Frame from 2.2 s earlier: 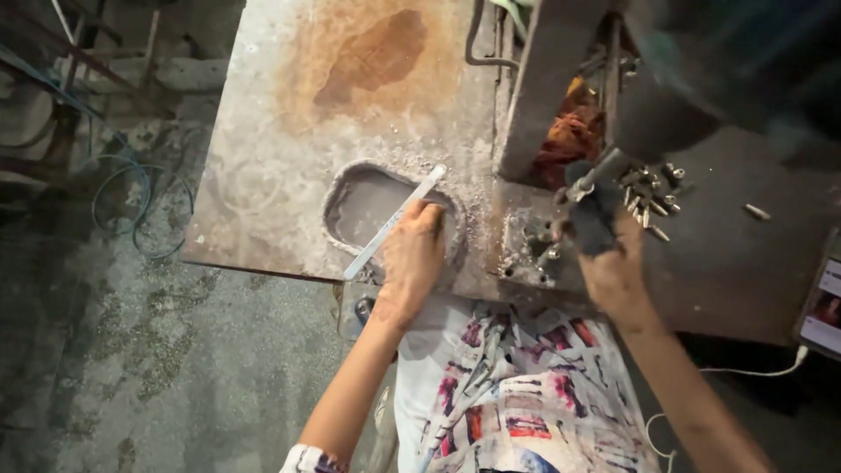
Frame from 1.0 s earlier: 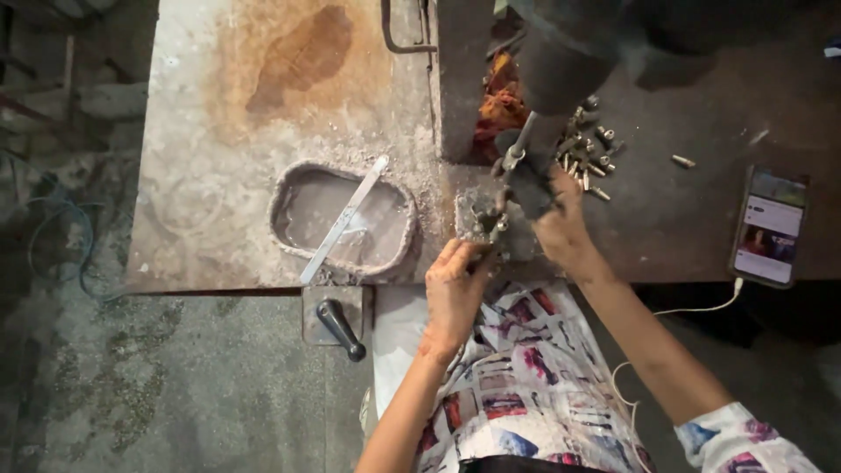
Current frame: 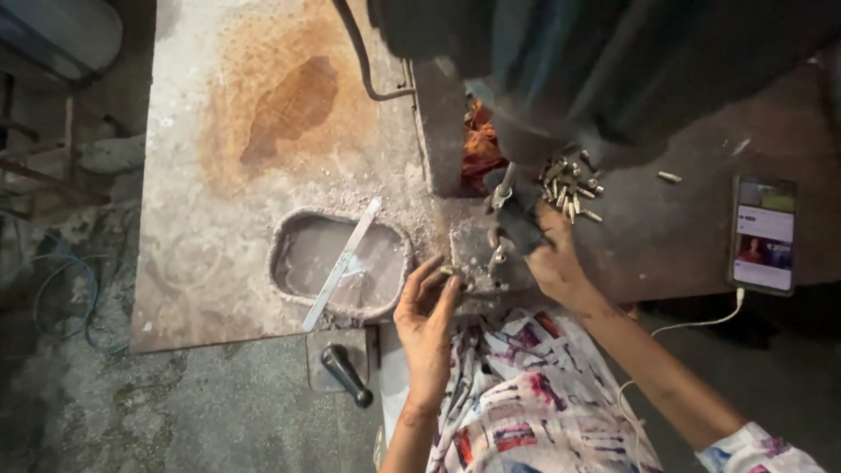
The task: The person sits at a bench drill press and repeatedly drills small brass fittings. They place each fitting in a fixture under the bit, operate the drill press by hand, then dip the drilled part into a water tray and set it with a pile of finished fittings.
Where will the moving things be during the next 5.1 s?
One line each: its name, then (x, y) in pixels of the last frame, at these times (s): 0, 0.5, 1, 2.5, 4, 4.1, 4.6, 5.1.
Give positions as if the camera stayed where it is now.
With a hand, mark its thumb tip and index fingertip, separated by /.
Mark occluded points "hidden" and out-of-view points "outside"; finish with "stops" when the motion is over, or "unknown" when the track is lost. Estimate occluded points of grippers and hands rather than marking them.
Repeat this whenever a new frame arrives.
black grip tool with metal tip: (516, 218) (527, 223) (712, 129) (521, 216) (520, 211) (520, 212) (529, 220) (514, 219)
small brass fitting: hidden hidden hidden hidden hidden (406, 296) (394, 255) (470, 290)
left hand: (456, 282)/(445, 256) (472, 242)/(486, 214) (474, 273)/(470, 250) (594, 209)/(601, 183) (490, 317)/(494, 300) (426, 288)/(425, 273) (399, 250)/(398, 240) (459, 305)/(457, 292)
right hand: (512, 219)/(496, 197) (529, 248)/(519, 224) (658, 214)/(633, 179) (521, 248)/(513, 211) (531, 234)/(524, 201) (527, 235)/(512, 214) (516, 225)/(507, 199) (518, 235)/(500, 215)

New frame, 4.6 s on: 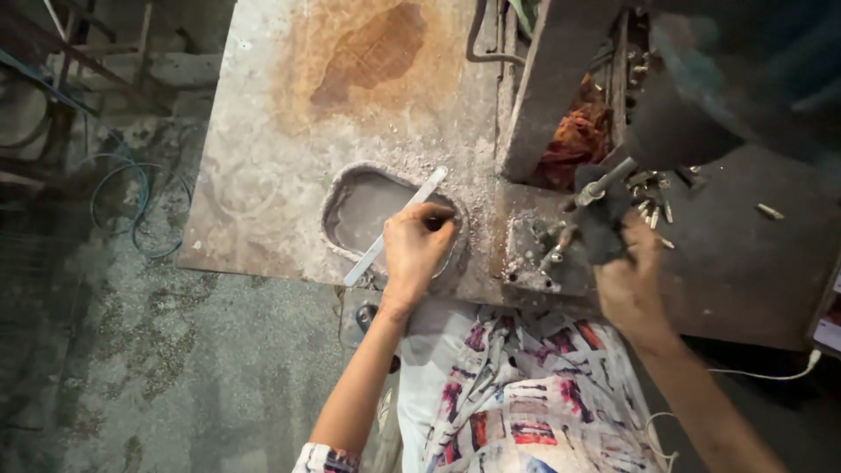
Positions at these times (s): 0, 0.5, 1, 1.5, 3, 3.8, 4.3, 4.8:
black grip tool with metal tip: (599, 217) (583, 212) (595, 202) (582, 206) (738, 193) (585, 208) (562, 223) (558, 211)
small brass fitting: (439, 222) (514, 275) (530, 275) hidden hidden hidden hidden hidden
left hand: (446, 218)/(447, 207) (500, 287)/(500, 274) (545, 282)/(541, 271) (548, 233)/(543, 215) (529, 265)/(533, 241) (588, 202)/(593, 167) (603, 288)/(618, 264) (610, 255)/(625, 232)
right hand: (583, 219)/(581, 190) (583, 230)/(569, 204) (596, 236)/(579, 199) (590, 233)/(577, 193) (698, 291)/(680, 256) (579, 217)/(575, 198) (580, 249)/(589, 217) (572, 246)/(580, 203)

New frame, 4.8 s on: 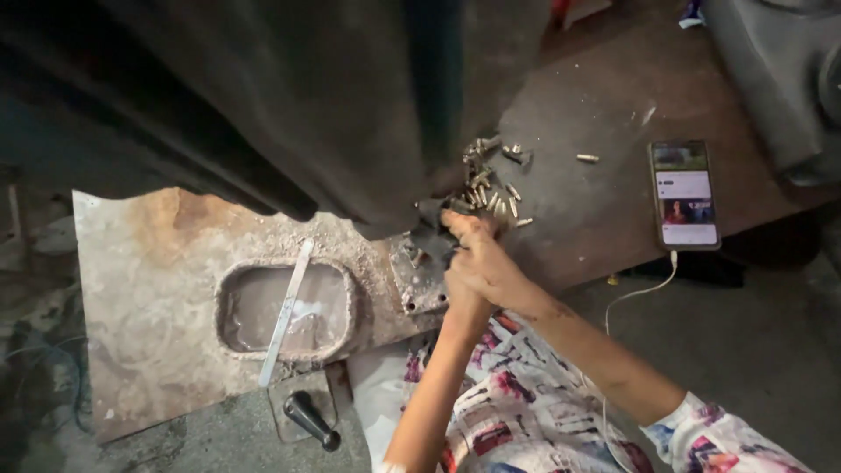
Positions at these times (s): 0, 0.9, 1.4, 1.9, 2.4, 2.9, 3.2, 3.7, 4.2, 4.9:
black grip tool with metal tip: (435, 233) (448, 219) (432, 227) (431, 230) (435, 223) (435, 218) (431, 225) (436, 232) (451, 232) (558, 284)
small brass fitting: hidden hidden (334, 276) (381, 296) (423, 305) (399, 299) (384, 295) (394, 300) (375, 269) hidden
left hand: (494, 252)/(494, 228) (425, 331)/(424, 318) (340, 280)/(337, 274) (377, 315)/(374, 299) (441, 306)/(428, 296) (416, 264)/(411, 238) (395, 307)/(382, 286) (404, 309)/(389, 291) (389, 289)/(366, 262) (400, 292)/(392, 269)
right hand: (459, 258)/(450, 218) (457, 234)/(449, 209) (430, 244)/(408, 221) (436, 258)/(421, 218) (446, 246)/(416, 222) (446, 234)/(424, 210) (441, 244)/(417, 232) (438, 247)/(419, 227) (446, 248)/(428, 221) (576, 282)/(542, 272)

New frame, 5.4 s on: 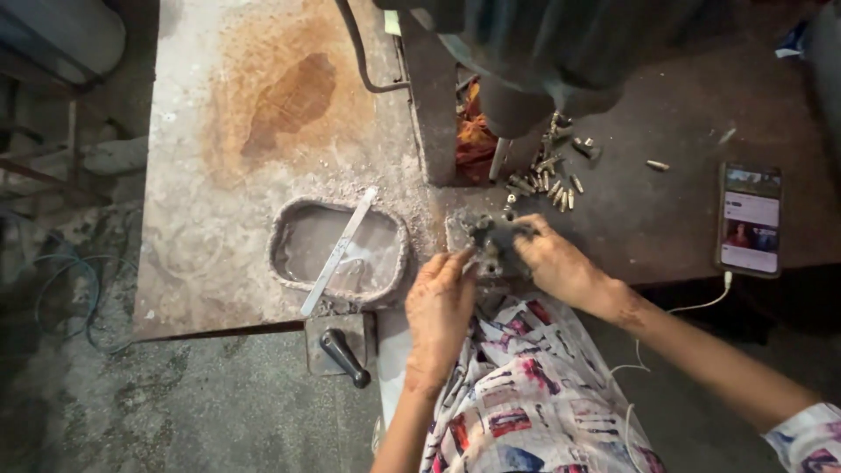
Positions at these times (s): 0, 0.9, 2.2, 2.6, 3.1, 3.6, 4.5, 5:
black grip tool with metal tip: (507, 242) (506, 222) (485, 190) (502, 197) (502, 204) (504, 208) (506, 190) (503, 197)
small brass fitting: hidden hidden hidden hidden hidden (406, 252) (463, 239) (460, 251)
left hand: (471, 267)/(467, 244) (573, 198)/(584, 178) (545, 219)/(548, 200) (552, 292)/(555, 282) (386, 246)/(386, 239) (400, 266)/(398, 254) (466, 253)/(465, 232) (461, 263)/(452, 240)
right hand: (529, 256)/(510, 241) (503, 254)/(505, 217) (501, 214)/(499, 176) (517, 215)/(508, 180) (500, 217)/(487, 192) (500, 215)/(488, 197) (508, 205)/(494, 176) (505, 212)/(486, 188)

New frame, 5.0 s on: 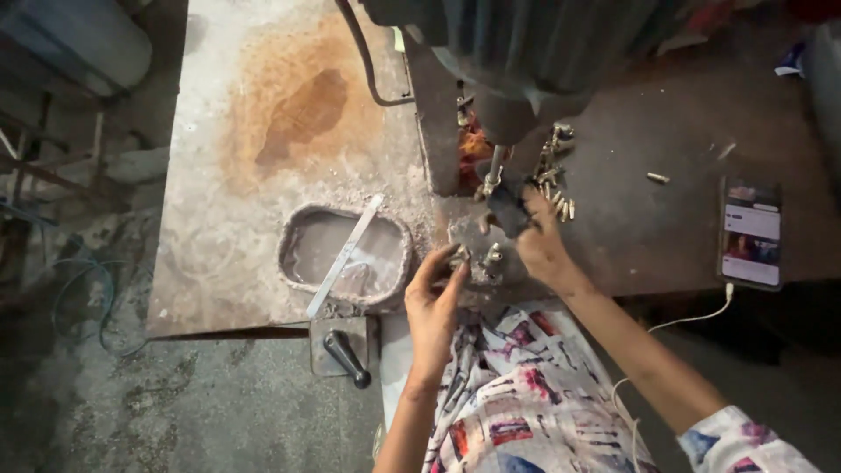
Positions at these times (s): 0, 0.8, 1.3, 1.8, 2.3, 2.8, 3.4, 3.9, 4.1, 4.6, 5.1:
black grip tool with metal tip: (505, 204) (511, 205) (541, 296) (494, 245) (512, 208) (495, 227) (504, 192) (497, 194) (491, 198) (512, 210) (513, 209)
small brass fitting: (461, 255) (453, 206) hidden hidden hidden hidden hidden hidden hidden hidden hidden
small brass fitting: hidden hidden hidden hidden hidden hidden hidden hidden hidden (383, 253) (399, 239)
left hand: (462, 266)/(454, 244) (470, 221)/(466, 191) (469, 241)/(465, 218) (464, 265)/(461, 244) (493, 204)/(482, 174) (537, 210)/(537, 187) (509, 279)/(522, 251) (535, 241)/(533, 222) (573, 225)/(572, 213) (389, 259)/(391, 245) (392, 244)/(391, 235)
right hand: (506, 218)/(488, 195) (505, 213)/(497, 192) (581, 290)/(552, 271) (523, 264)/(505, 255) (516, 218)/(511, 198) (512, 255)/(512, 217) (512, 201)/(495, 181) (506, 227)/(500, 191) (509, 223)/(503, 187) (519, 226)/(508, 206) (510, 214)/(497, 196)

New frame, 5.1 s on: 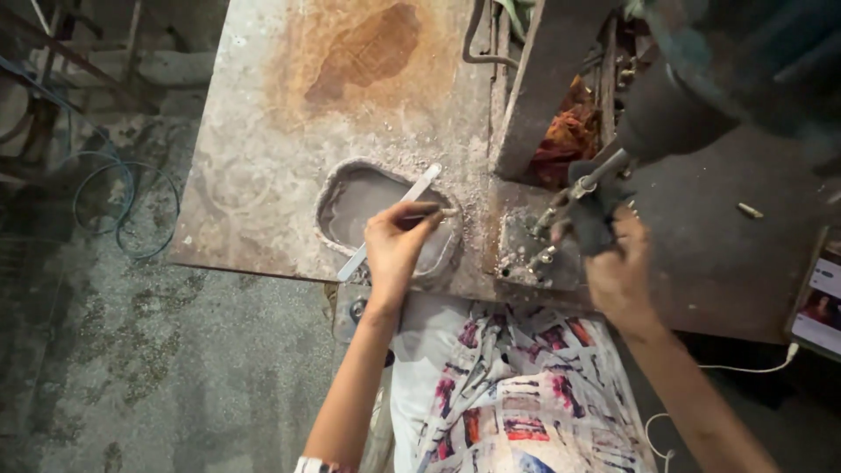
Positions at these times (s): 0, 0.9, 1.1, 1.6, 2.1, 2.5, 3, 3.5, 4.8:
black grip tool with metal tip: (591, 210) (588, 209) (578, 200) (579, 203) (576, 211) (587, 212) (574, 203) (649, 315) (541, 187)
small brass fitting: (447, 213) (509, 269) (509, 262) (510, 245) (507, 252) (502, 254) (542, 206) hidden hidden
left hand: (438, 217)/(439, 206) (522, 268)/(520, 255) (542, 229)/(542, 206) (512, 261)/(507, 240) (509, 268)/(497, 242) (510, 266)/(503, 239) (564, 206)/(553, 168) (530, 239)/(538, 208) (594, 272)/(607, 241)
right hand: (586, 216)/(576, 191) (592, 237)/(583, 194) (581, 226)/(571, 188) (580, 225)/(573, 191) (584, 234)/(565, 200) (587, 229)/(571, 192) (576, 218)/(578, 186) (675, 301)/(633, 274) (598, 202)/(594, 194)

